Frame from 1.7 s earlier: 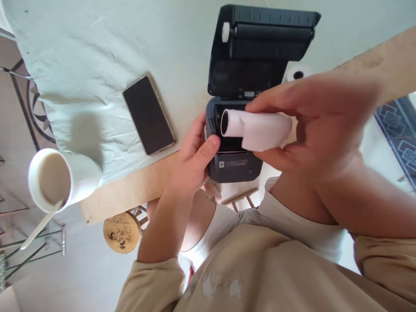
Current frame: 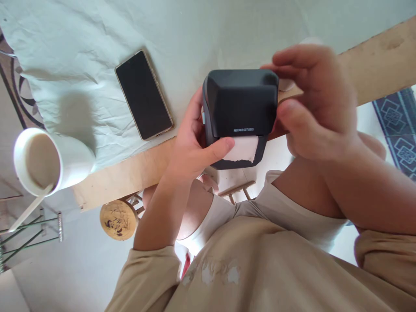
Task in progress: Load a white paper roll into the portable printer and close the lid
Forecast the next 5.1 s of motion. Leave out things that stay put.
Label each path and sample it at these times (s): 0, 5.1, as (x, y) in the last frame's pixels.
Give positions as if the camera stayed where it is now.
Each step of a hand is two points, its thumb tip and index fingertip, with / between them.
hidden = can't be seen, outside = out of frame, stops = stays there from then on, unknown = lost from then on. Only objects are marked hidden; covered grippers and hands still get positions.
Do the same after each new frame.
black portable printer: (239, 120) (225, 119)
white paper roll with wide black core: (240, 148) (351, 33)
white paper roll with narrow core: (312, 42) (229, 123)
left hand: (236, 139)/(219, 85) (213, 121)/(213, 99)
right hand: (283, 110)/(275, 61) (239, 144)/(236, 143)

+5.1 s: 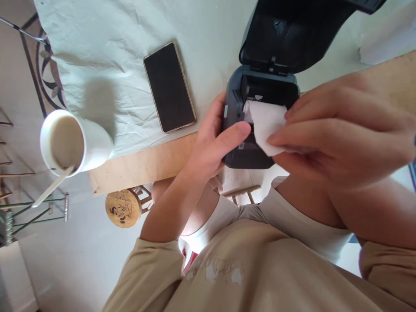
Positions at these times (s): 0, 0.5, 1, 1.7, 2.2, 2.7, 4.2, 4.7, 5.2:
black portable printer: (260, 117) (265, 117) (272, 119) (270, 120) (270, 124) (266, 125) (266, 122) (264, 121) (263, 122)
white paper roll with wide black core: (389, 40) (389, 40) (389, 40) (389, 40) (389, 40) (389, 40) (389, 40) (324, 83) (289, 106)
white paper roll with narrow core: (266, 121) (267, 131) (268, 154) (271, 156) (263, 159) (270, 124) (350, 60) stops
left hand: (251, 118)/(248, 95) (256, 142)/(253, 96) (258, 115)/(256, 91) (253, 109)/(265, 110) (227, 99)/(244, 115) (248, 110)/(258, 96) (246, 111)/(259, 98) (246, 113)/(261, 97) (249, 111)/(261, 92)

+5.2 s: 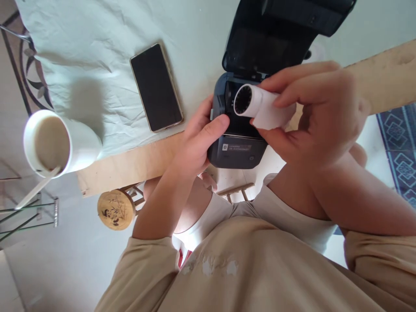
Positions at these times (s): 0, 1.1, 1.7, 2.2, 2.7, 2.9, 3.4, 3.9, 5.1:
black portable printer: (240, 121) (248, 121) (247, 123) (249, 121) (246, 126) (247, 129) (248, 125) stops
white paper roll with wide black core: (263, 106) (246, 151) (243, 154) (246, 152) (253, 129) (253, 133) (310, 120) hidden (398, 28)
white paper roll with narrow core: (313, 54) (313, 54) (313, 54) (313, 54) hidden hidden hidden hidden (331, 79)
left hand: (226, 111)/(238, 94) (237, 157)/(222, 81) (208, 100)/(233, 99) (204, 95)/(238, 95) (230, 112)/(243, 97) (234, 118)/(244, 95) (230, 114)/(239, 93) (226, 111)/(236, 91) (226, 117)/(236, 96)

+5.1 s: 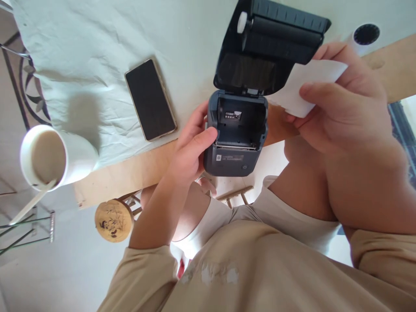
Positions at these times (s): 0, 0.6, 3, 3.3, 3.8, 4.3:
white paper roll with narrow core: (309, 87) (303, 81) (239, 140) (239, 159) stops
left hand: (213, 126)/(224, 106) (214, 130)/(225, 107) (229, 164)/(220, 102) (231, 165)/(223, 107) (228, 142)/(220, 100) (205, 113)/(226, 105)
right hand: (296, 89)/(311, 65) (299, 85)/(296, 56) (325, 90)/(339, 28) (264, 124)/(256, 79) (244, 140)/(241, 95) (249, 139)/(249, 95)

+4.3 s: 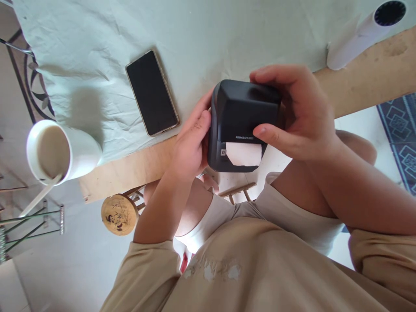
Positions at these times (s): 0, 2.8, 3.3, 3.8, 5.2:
black portable printer: (244, 125) (241, 126) (240, 126) (236, 126) (242, 121)
white paper roll with wide black core: (365, 36) hidden hidden (255, 106) (243, 146)
white paper roll with narrow core: (244, 153) (292, 65) stops
left hand: (208, 104)/(230, 96) (230, 118)/(232, 95) (228, 119)/(234, 94) (222, 123)/(229, 90) (233, 151)/(217, 84)

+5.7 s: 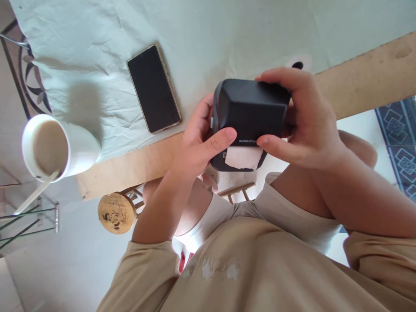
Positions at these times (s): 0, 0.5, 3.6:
white paper roll with wide black core: (243, 157) (242, 156) (390, 24)
left hand: (230, 128)/(233, 95) (228, 129)/(231, 82) (225, 114)/(240, 93)
right hand: (253, 143)/(261, 80) (251, 146)/(261, 84) (322, 89)/(355, 25)

